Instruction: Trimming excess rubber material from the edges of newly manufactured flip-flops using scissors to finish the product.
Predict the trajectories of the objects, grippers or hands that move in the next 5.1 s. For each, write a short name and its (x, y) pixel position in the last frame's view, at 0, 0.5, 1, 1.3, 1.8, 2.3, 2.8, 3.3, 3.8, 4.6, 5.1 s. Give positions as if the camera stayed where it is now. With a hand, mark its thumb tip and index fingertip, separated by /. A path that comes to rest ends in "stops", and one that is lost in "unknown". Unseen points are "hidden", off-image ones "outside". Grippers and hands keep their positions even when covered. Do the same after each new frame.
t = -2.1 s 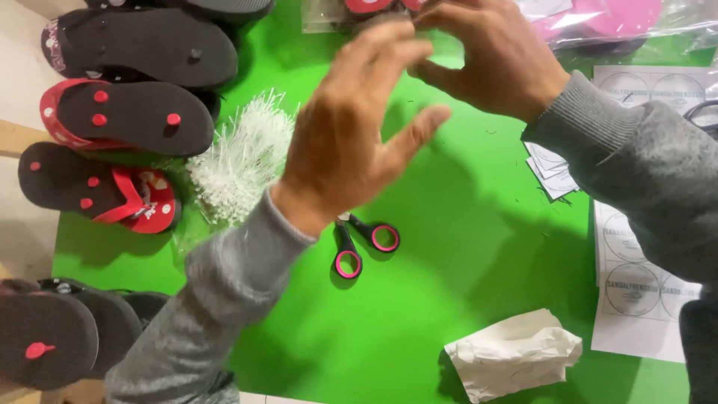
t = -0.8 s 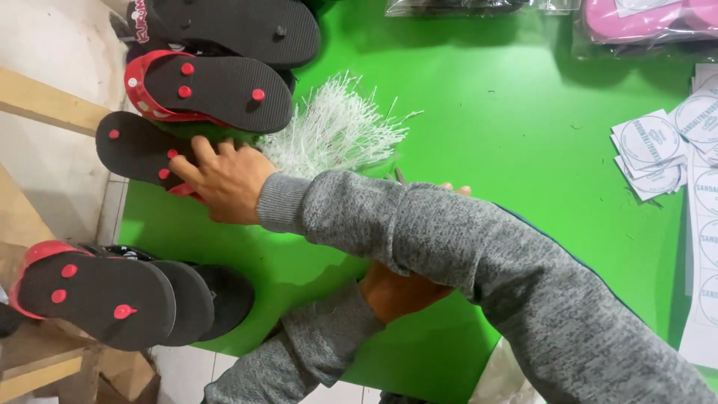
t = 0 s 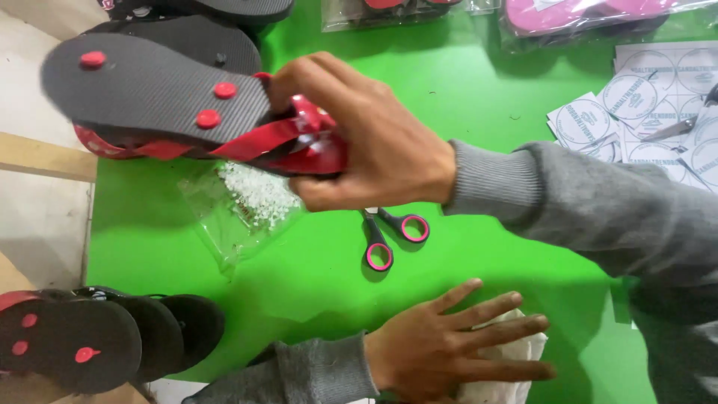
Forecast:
red snowman flip-flop: (168, 99) (461, 99) (458, 119) (491, 121) (604, 98) (518, 102) (481, 98) stops
red snowman flip-flop: (241, 151) (513, 156) (512, 161) (515, 167) (548, 189) (472, 118) (452, 110) (456, 125) (460, 122) (452, 123) (445, 119)
crumpled white cloth: (507, 357) (482, 242) (483, 266) stops
large black scissors: (690, 121) (690, 121) (690, 121) (690, 121) (690, 121) (690, 121) (690, 121) (690, 121) (690, 121) (690, 121) (677, 134)
left hand: (489, 385)/(544, 366) (498, 275)/(485, 202) (476, 189)/(424, 120) (511, 220)/(459, 146) (543, 253)/(497, 153) (389, 145)/(439, 123) (378, 140)/(431, 116) (402, 158)/(418, 120) (457, 201)/(411, 120) (454, 217)/(420, 141) (453, 212)/(419, 137)
right hand: (291, 184)/(279, 113) (522, 203)/(534, 131) (519, 233)/(511, 173) (530, 220)/(519, 177) (591, 189)/(598, 116) (594, 102)/(528, 97) (524, 172)/(523, 101) (484, 211)/(489, 189) (498, 211)/(497, 185) (569, 172)/(565, 139) (691, 160)/(677, 120)

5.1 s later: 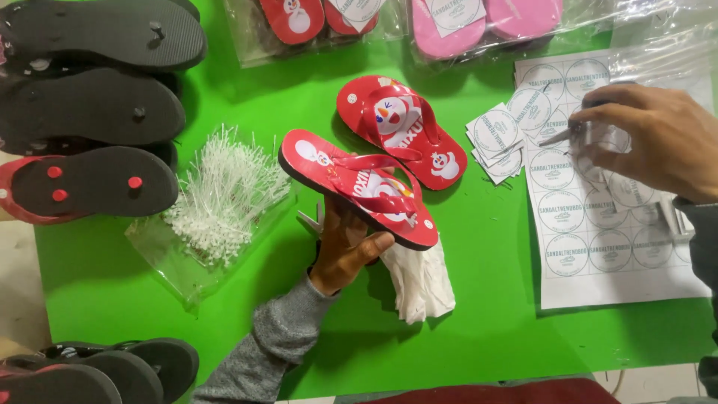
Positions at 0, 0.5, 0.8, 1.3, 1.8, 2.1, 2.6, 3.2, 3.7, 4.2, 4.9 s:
large black scissors: (578, 131) (597, 134) (614, 132) (571, 204) (570, 284) (560, 300) (557, 302) (530, 274) (528, 261) (546, 251) (461, 256)
left hand: (389, 238)/(352, 172) (390, 231)/(354, 164) (391, 232)/(356, 166) (395, 234)/(358, 167) (396, 232)/(362, 168) (396, 234)/(361, 167) (395, 233)/(364, 168) (379, 237)/(359, 174) (361, 246)/(367, 162) (364, 230)/(371, 174) (398, 227)/(362, 163)
right hand: (588, 154)/(576, 120) (586, 141)/(593, 125) (613, 181)/(624, 88) (591, 191)/(596, 172) (596, 274)/(583, 244) (574, 276)/(576, 249) (605, 305)/(564, 269) (553, 301)/(530, 262) (544, 296)/(532, 251) (540, 284)/(529, 223) (444, 273)/(451, 240)

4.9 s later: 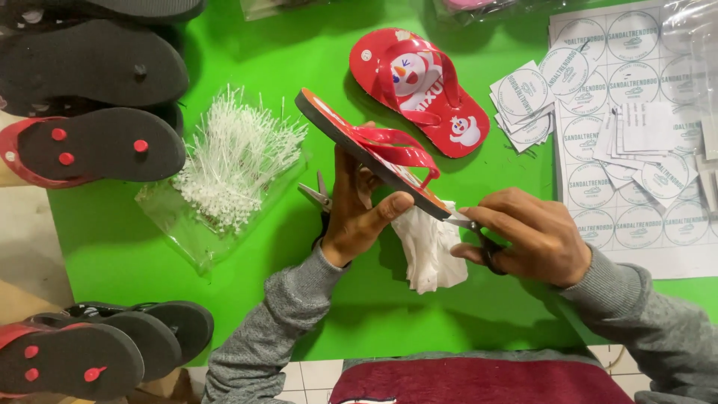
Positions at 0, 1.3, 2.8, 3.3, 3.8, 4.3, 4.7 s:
left hand: (412, 197)/(375, 128) (411, 200)/(375, 132) (421, 209)/(381, 138) (425, 212)/(382, 141) (431, 216)/(386, 143) (427, 218)/(380, 148) (434, 221)/(383, 146)
right hand: (457, 247)/(467, 212) (448, 226)/(450, 203) (450, 224)/(455, 204) (447, 227)/(454, 204) (445, 226)/(451, 202) (450, 226)/(456, 205) (449, 230)/(456, 206)

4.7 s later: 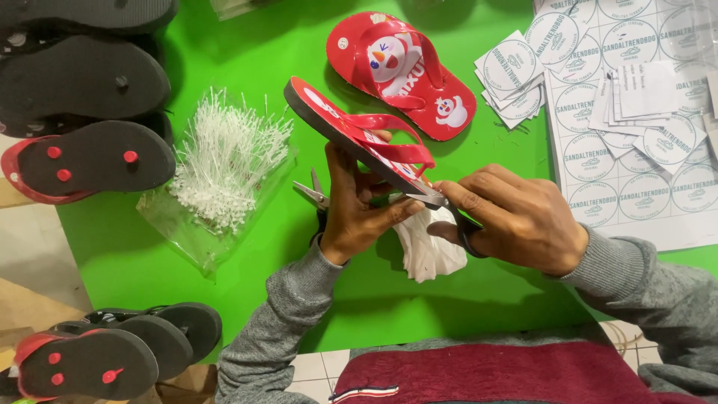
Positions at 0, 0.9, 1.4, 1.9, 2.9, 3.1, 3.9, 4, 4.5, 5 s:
red snowman flip-flop: (362, 140) (368, 145) (366, 150) (337, 141) (348, 141) (351, 141) (346, 127) (345, 125) (224, 128) (208, 118)
small black and pink scissors: (320, 201) (320, 201) (320, 201) (320, 201) (320, 201) (320, 201) (320, 201) (320, 201) (320, 201) (322, 233)
large black scissors: (453, 208) (451, 210) (451, 211) (462, 198) (449, 217) (450, 215) (640, 106) (652, 98) stops
left hand: (423, 208)/(366, 136) (428, 214)/(369, 138) (424, 210)/(374, 142) (368, 203)/(374, 130) (383, 191)/(371, 126) (386, 193)/(373, 131) (326, 190)/(379, 127) (324, 190)/(380, 129) (234, 223)/(282, 109) (253, 206)/(254, 113)
right hand: (438, 216)/(442, 191) (440, 210)/(437, 187) (436, 216)/(436, 185) (441, 215)/(451, 177) (427, 227)/(433, 187) (431, 216)/(438, 188) (579, 118)/(603, 69) (571, 122)/(592, 82) (368, 234)/(340, 208) (329, 235)/(345, 208)

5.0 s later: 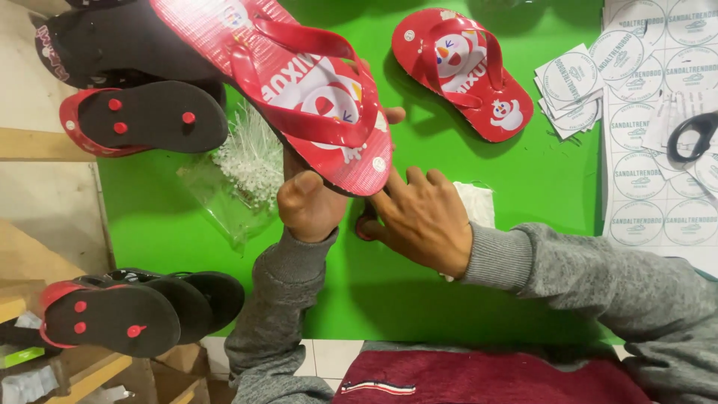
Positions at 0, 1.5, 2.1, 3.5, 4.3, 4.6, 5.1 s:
red snowman flip-flop: (289, 84) (378, 109) (395, 117) (399, 118) (399, 118) (395, 120) (400, 114)
small black and pink scissors: (367, 215) (524, 153) (501, 185) (507, 186) stops
left hand: (319, 175)/(328, 87) (420, 164)/(401, 102) (441, 176)/(401, 107) (436, 184)/(401, 111) (440, 185)/(407, 112) (429, 179)/(400, 108) (451, 203)/(407, 114)
right hand: (364, 222)/(385, 198) (483, 182)/(503, 117) (469, 210)/(479, 168) (471, 208)/(475, 174) (472, 202)/(471, 170) (469, 206)/(471, 168) (465, 210)/(469, 171)

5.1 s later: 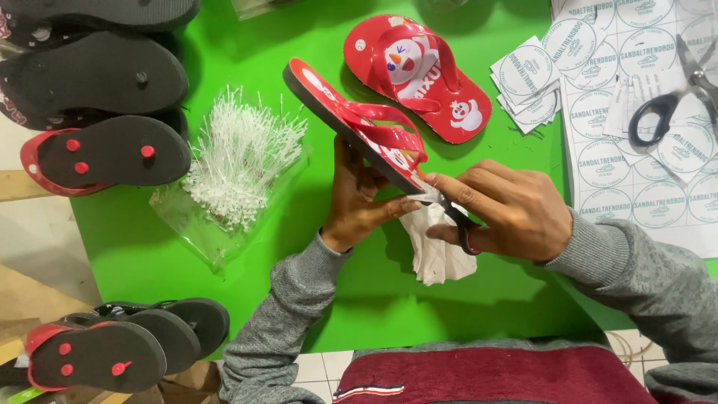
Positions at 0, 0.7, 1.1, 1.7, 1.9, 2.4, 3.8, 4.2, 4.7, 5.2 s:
red snowman flip-flop: (359, 126) (363, 129) (365, 129) (364, 132) (367, 135) (365, 141) (366, 143) (340, 140) (337, 157) (354, 169)
small black and pink scissors: (449, 206) (448, 207) (448, 208) (449, 208) (449, 209) (450, 209) (449, 200) (426, 166) (430, 161) (438, 149)
left hand: (419, 211)/(367, 125) (422, 209)/(372, 128) (425, 211)/(375, 130) (431, 212)/(380, 129) (432, 215)/(383, 130) (431, 213)/(379, 132) (384, 247)/(408, 157) (384, 229)/(400, 158) (388, 225)/(370, 126) (405, 240)/(384, 137)
right hand: (431, 218)/(428, 181) (428, 221)/(428, 180) (427, 223)/(427, 179) (430, 220)/(428, 181) (430, 219)/(427, 180) (435, 213)/(429, 181) (462, 221)/(457, 202) (467, 197)/(475, 161) (442, 205)/(437, 201) (442, 167)/(438, 159)

